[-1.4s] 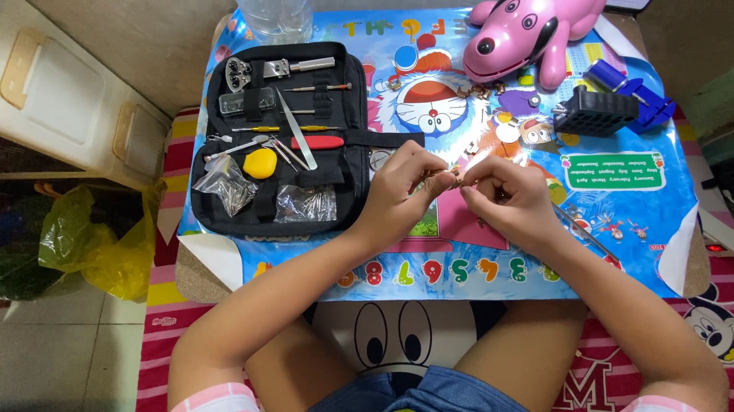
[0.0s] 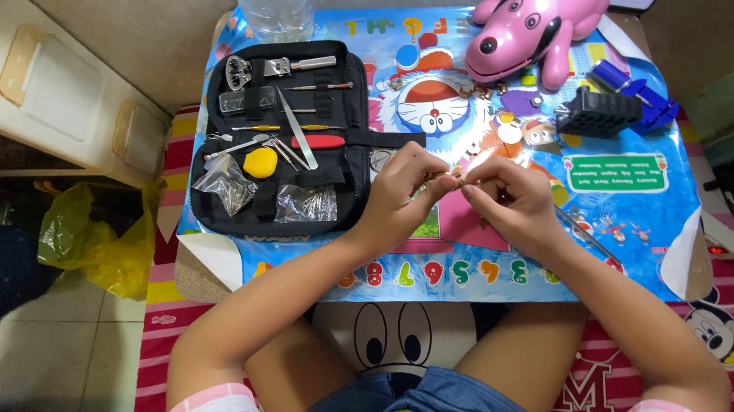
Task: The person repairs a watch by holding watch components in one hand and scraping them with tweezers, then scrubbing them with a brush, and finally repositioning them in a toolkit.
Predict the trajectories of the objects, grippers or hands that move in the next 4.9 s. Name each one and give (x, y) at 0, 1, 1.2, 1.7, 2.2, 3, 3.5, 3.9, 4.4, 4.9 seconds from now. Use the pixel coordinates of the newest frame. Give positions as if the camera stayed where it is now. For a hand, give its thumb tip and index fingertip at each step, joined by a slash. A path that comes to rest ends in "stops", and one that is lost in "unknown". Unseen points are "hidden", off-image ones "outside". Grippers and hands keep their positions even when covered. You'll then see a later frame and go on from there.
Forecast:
rose-gold metal watch: (451, 176) hidden hidden (421, 134) (423, 147) hidden hidden hidden hidden (457, 146)
left hand: (457, 179)/(453, 182) (429, 159)/(428, 166) (431, 164)/(420, 146) (428, 162)/(421, 149) (427, 151)/(423, 144) (428, 165)/(425, 151) (423, 169)/(417, 153) (416, 169)/(410, 153) (350, 199)/(348, 187) (362, 221)/(358, 209)
right hand: (467, 188)/(462, 184) (300, 102)/(287, 75) (247, 89)/(251, 79) (233, 107)/(238, 104) (255, 126)/(259, 119) (254, 113)/(251, 109) (278, 118)/(281, 112) (272, 128)/(281, 120) (278, 120)/(278, 118) (294, 145)/(285, 137)

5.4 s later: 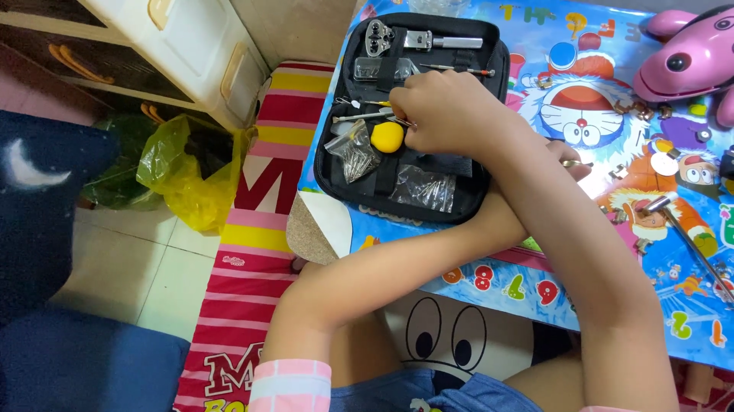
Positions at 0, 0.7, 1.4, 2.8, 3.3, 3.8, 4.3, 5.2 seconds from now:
rose-gold metal watch: (571, 164) (570, 170) (569, 177) (583, 198) (586, 200) (584, 201) (581, 199) (575, 202)
steel pin punch: (404, 122) (433, 124) outside (672, 194) (671, 191) (661, 193) (638, 194) (633, 203)
left hand: (540, 186)/(532, 172) (545, 188)/(540, 173) (580, 188)/(576, 178) (597, 205)/(601, 194) (599, 209)/(602, 195) (601, 209)/(601, 195) (598, 207)/(598, 194) (597, 212)/(595, 199)
right hand: (418, 129)/(411, 115) (416, 117)/(413, 106) (673, 117)/outside (647, 181)/(648, 177) (643, 177)/(646, 174) (634, 176)/(644, 176) (608, 179)/(625, 176) (614, 179)/(612, 180)

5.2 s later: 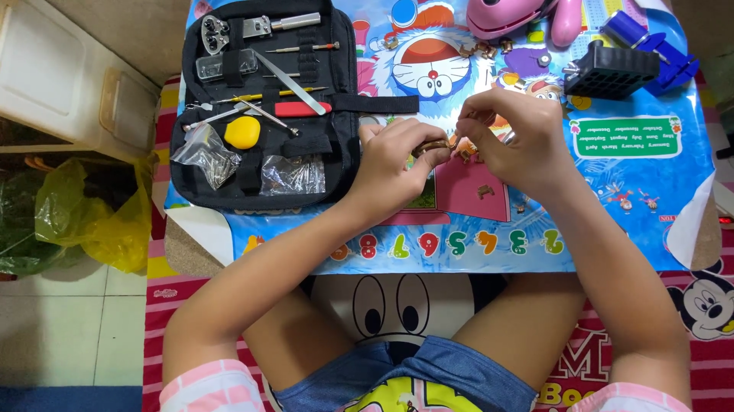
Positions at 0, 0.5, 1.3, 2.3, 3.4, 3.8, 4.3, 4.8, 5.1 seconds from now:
rose-gold metal watch: (436, 145) (436, 145) (437, 148) (424, 127) (418, 125) hidden hidden hidden hidden
steel pin punch: (461, 133) (465, 134) (465, 133) (589, 56) (589, 61) hidden hidden hidden (384, 128)
left hand: (456, 149)/(453, 137) (455, 151)/(452, 139) (455, 156)/(455, 143) (434, 134)/(430, 126) (424, 145)/(427, 130) (504, 261)/(507, 250) (504, 256)/(511, 245) (494, 270)/(502, 269) (494, 273)/(497, 272)
right hand: (462, 114)/(458, 116) (457, 118)/(467, 126) (456, 123)/(463, 138) (626, 49)/(591, 51) (628, 42)/(591, 62) (608, 57)/(591, 98) (491, 81)/(479, 116) (389, 171)/(373, 152) (422, 126)/(409, 120)

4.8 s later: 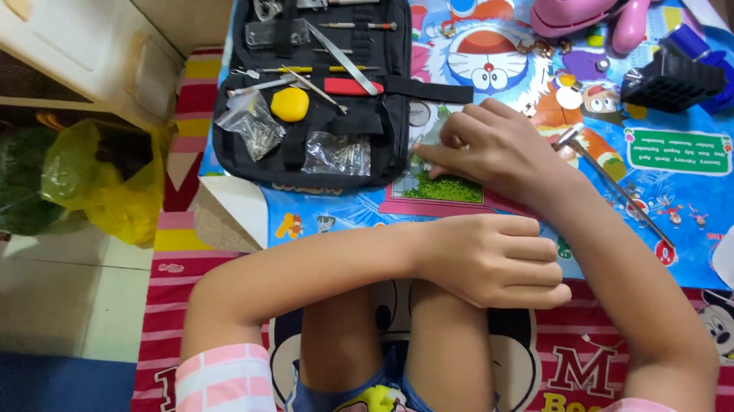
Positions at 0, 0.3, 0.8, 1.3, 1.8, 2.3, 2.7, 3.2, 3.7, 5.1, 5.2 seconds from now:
rose-gold metal watch: hidden hidden hidden hidden hidden hidden hidden (578, 270) (519, 121) (507, 110) (472, 88)
steel pin punch: hidden (432, 123) (418, 144) (427, 151) (435, 158) (445, 142) (437, 129) (437, 129) hidden hidden hidden
yellow spring bar tool: (321, 69) (321, 69) (321, 69) (321, 69) (321, 69) (321, 69) (321, 69) (321, 69) (321, 69) (365, 52) (374, 52)
black zippered tool case: (314, 82) (314, 82) (314, 82) (314, 82) (314, 82) (314, 82) (314, 82) (314, 82) (314, 82) (331, 72) (336, 73)
left hand: (549, 285)/(562, 285) (549, 289)/(555, 288) (550, 290)/(555, 292) (547, 289)/(555, 290) (548, 290)/(554, 295) (551, 293)/(553, 298) (552, 292)/(560, 295) (568, 270)/(575, 255) (507, 143)/(510, 118) (500, 120)/(498, 105) (480, 99)/(478, 85)
right hand: (433, 169)/(419, 147) (473, 125)/(462, 117) (426, 144)/(417, 132) (430, 147)/(435, 141) (456, 156)/(460, 149) (482, 128)/(466, 131) (500, 89)/(483, 88) (501, 62)/(494, 61) (372, 36)/(369, 30) (422, 34)/(419, 37) (433, 23)/(433, 35)

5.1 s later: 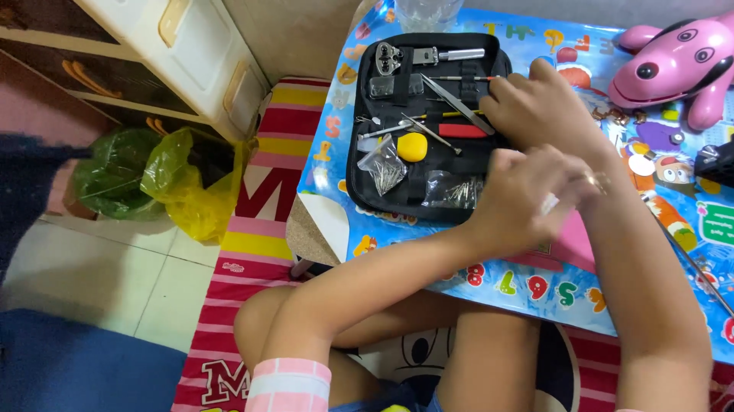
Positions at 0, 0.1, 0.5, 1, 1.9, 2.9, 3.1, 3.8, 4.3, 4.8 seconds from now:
rose-gold metal watch: (592, 183) (557, 159) (561, 161) (579, 184) (574, 193) (571, 194) (566, 192) (569, 203) (569, 198) (564, 205)
yellow spring bar tool: (456, 113) (464, 114) (595, 102) (705, 127) (727, 177) (688, 162) (681, 154) (693, 163) (664, 176) (653, 172)
left hand: (583, 191)/(582, 178) (564, 169)/(562, 157) (567, 166)/(566, 163) (589, 195)/(587, 182) (587, 207)/(588, 196) (586, 206)/(582, 198) (583, 201)/(577, 195) (594, 207)/(577, 203) (581, 198)/(573, 201) (583, 217)/(571, 212)
right hand: (505, 104)/(502, 106) (516, 96)/(515, 106) (653, 110)/(645, 99) (634, 175)/(633, 156) (613, 200)/(618, 189) (601, 177)/(620, 198) (595, 176)/(606, 190) (618, 168)/(618, 200) (681, 146)/(673, 149) (689, 125)/(690, 118)

